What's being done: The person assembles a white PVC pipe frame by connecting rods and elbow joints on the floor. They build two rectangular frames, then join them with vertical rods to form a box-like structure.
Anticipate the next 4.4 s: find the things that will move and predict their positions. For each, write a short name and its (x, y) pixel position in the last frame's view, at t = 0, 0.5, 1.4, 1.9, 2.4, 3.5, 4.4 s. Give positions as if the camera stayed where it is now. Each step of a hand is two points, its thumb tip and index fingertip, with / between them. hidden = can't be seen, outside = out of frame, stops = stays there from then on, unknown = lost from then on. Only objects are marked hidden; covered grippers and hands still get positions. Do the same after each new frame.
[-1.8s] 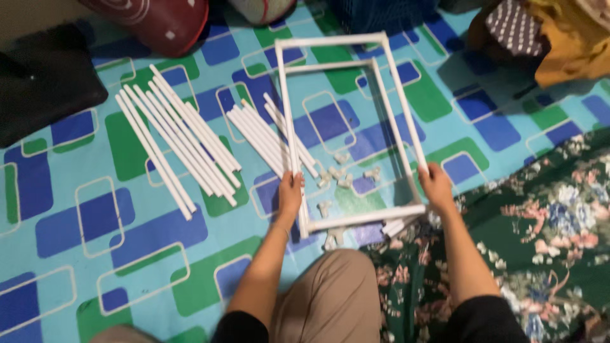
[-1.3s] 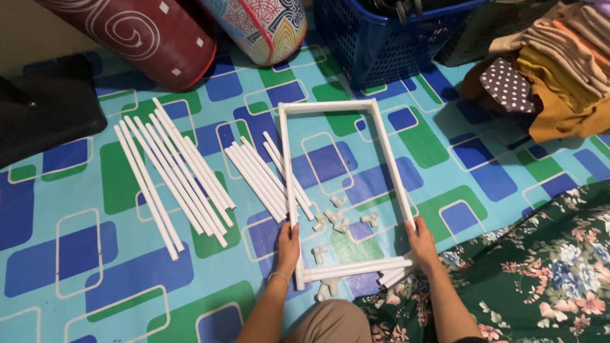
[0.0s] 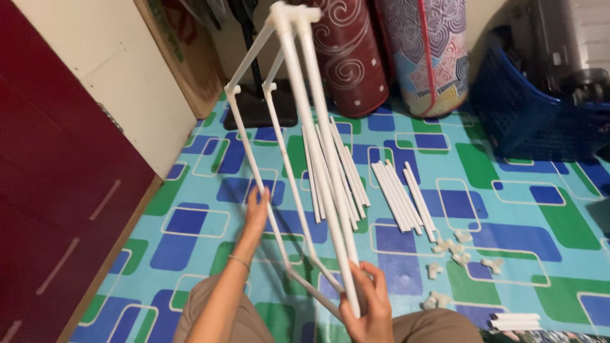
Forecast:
white rectangular PVC pipe frame: (286, 171) (261, 181) (301, 199) (265, 217) (217, 203) (238, 214) (238, 214)
white rectangular PVC pipe frame: (310, 167) (278, 180) (322, 194) (365, 218) hidden (299, 223) (300, 244)
left hand: (262, 189)/(263, 186) (275, 101)/(285, 96) (320, 288)/(328, 270) (263, 294)/(222, 208) (115, 201)/(108, 199) (216, 214)/(230, 213) (217, 235)/(222, 239)
right hand: (346, 296)/(350, 264) (296, 311)/(307, 285) (323, 150)/(325, 128) (398, 179)/(394, 143) unknown

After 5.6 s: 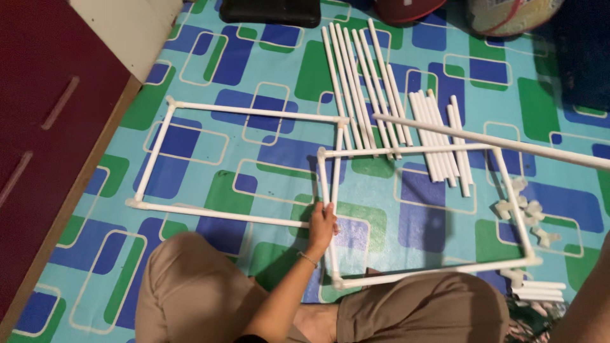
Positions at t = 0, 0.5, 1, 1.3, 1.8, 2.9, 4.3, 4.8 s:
white rectangular PVC pipe frame: (424, 212) (428, 206) (431, 199) (430, 196) (432, 191) (429, 193) (427, 211) (427, 211)
long white PVC rod: hidden (487, 196) (405, 111) (399, 68) (368, 43) (370, 54) (348, 54) (351, 24)
left hand: (330, 204)/(331, 210) (346, 214)/(334, 209) (324, 177)/(321, 158) (327, 167)/(324, 153) (331, 160)/(326, 153) (327, 160)/(325, 153) (370, 53)/(353, 78) (381, 44)/(357, 63)

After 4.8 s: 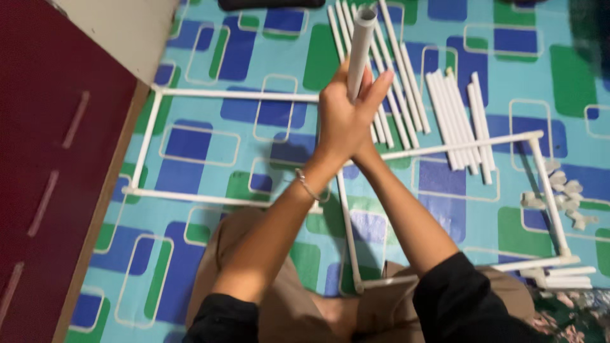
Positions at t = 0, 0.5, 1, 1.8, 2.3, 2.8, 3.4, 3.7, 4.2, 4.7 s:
white rectangular PVC pipe frame: (448, 212) (448, 212) (448, 212) (448, 212) (448, 212) (448, 212) (445, 217) (444, 217) (463, 242) (463, 242)
long white PVC rod: (354, 88) (380, 113) (366, 111) (363, 104) (360, 94) (366, 101) stops
long white PVC rod: hidden hidden hidden hidden hidden (386, 84) (378, 80) (397, 87) (532, 229) outside
left hand: (392, 71)/(365, 90) (415, 84)/(390, 109) (399, 87)/(369, 111) (385, 70)/(372, 106) (386, 80)/(361, 105) (359, 163)/(336, 132) (355, 244)/(343, 231) (351, 220)/(340, 206) (474, 231)/(468, 171) (485, 322)/(486, 300)
right hand: (338, 101)/(335, 92) (336, 133)/(341, 120) (331, 121)/(339, 104) (335, 111)/(334, 106) (332, 118)/(339, 109) (394, 142)/(398, 136) (388, 147)/(386, 147) (392, 197)/(389, 189) (374, 261)/(372, 250) (355, 281)/(356, 262)

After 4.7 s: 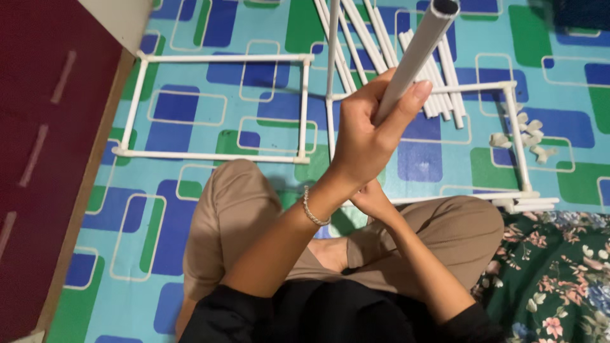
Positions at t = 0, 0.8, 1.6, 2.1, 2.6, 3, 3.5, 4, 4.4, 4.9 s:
long white PVC rod: (393, 105) (387, 115) (401, 151) (400, 169) (466, 117) (432, 145) (419, 163) (398, 180) (397, 174) (380, 198)
left hand: (421, 92)/(425, 93) (422, 114)/(417, 131) (428, 165)/(422, 163) (414, 181)/(388, 192) (438, 175)/(412, 176) (430, 200)/(384, 203) (440, 189)/(406, 193) (418, 203)/(388, 209) (416, 189)/(399, 174) (401, 197)/(384, 207)
right hand: (338, 186)/(339, 172) (331, 172)/(336, 177) (346, 192)/(341, 182) (342, 191)/(340, 186) (431, 186)/(403, 191) (422, 209)/(385, 213) (350, 194)/(366, 196) (366, 203)/(364, 196) (347, 201)/(349, 181) (362, 199)/(358, 208)

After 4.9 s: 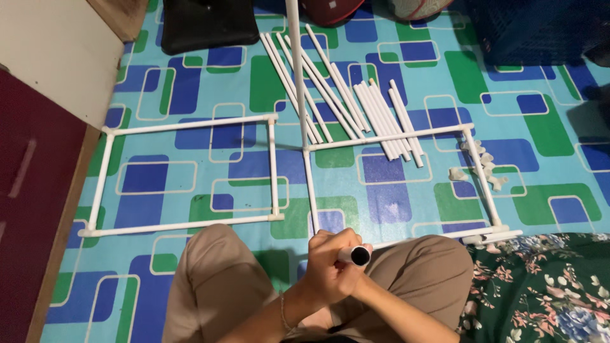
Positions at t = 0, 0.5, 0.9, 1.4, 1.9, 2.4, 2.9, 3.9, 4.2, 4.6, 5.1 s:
white rectangular PVC pipe frame: (188, 174) (188, 174) (188, 174) (189, 168) (144, 157) (73, 164) outside outside (559, 88) (524, 54) (527, 9)
long white PVC rod: (345, 254) (345, 241) (363, 240) (324, 237) (318, 240) stops
left hand: (365, 248)/(352, 259) (329, 234)/(322, 205) (263, 217)/(253, 204) (262, 208)/(259, 201) (242, 151)/(230, 151) (264, 155)/(244, 137) (318, 112)/(296, 37) outside outside outside outside
right hand: (339, 243)/(337, 253) (328, 259)/(321, 228) (331, 260)/(323, 239) (306, 251)/(303, 247) (308, 178)/(299, 170) (288, 70)/(273, 81) outside outside outside (461, 237)/(449, 155) (609, 113)/(523, 189)

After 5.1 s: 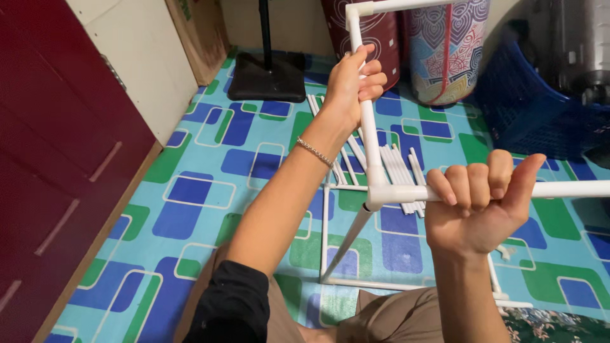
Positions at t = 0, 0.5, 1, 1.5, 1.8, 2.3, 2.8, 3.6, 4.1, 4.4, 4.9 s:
white rectangular PVC pipe frame: (496, 95) (497, 109) (497, 116) (484, 108) (480, 115) (479, 119) (515, 132) (446, 76) (374, 65) (375, 78) (412, 82)
white rectangular PVC pipe frame: (405, 238) (405, 238) (405, 238) (405, 238) (405, 238) (405, 238) (412, 242) (385, 190) (325, 181) (344, 192) (351, 197)
long white PVC rod: (336, 116) (336, 116) (336, 116) (336, 116) (336, 116) (336, 116) (336, 116) (278, 165) (289, 191) (295, 205) (304, 228)
long white PVC rod: (346, 243) (346, 243) (346, 243) (346, 243) (346, 243) (346, 243) (361, 260) (464, 280) (450, 218) (468, 222) (490, 234)
left hand: (366, 48)/(371, 50) (369, 56)/(371, 57) (383, 91)/(372, 77) (469, 169)/(470, 110) (461, 178)/(469, 130) (466, 180)/(471, 122) (324, 61)/(308, 37) (242, 94)/(253, 96) (280, 180)/(269, 173) (285, 190)/(275, 181) (324, 192)/(311, 183)
right hand: (548, 160)/(498, 203) (523, 171)/(481, 210) (517, 174)/(481, 212) (504, 169)/(475, 212) (494, 170)/(471, 213) (490, 178)/(465, 221) (517, 188)/(491, 227) outside/(609, 166) (492, 79)/(458, 82) (494, 84)/(475, 82) (398, 234)/(391, 194)

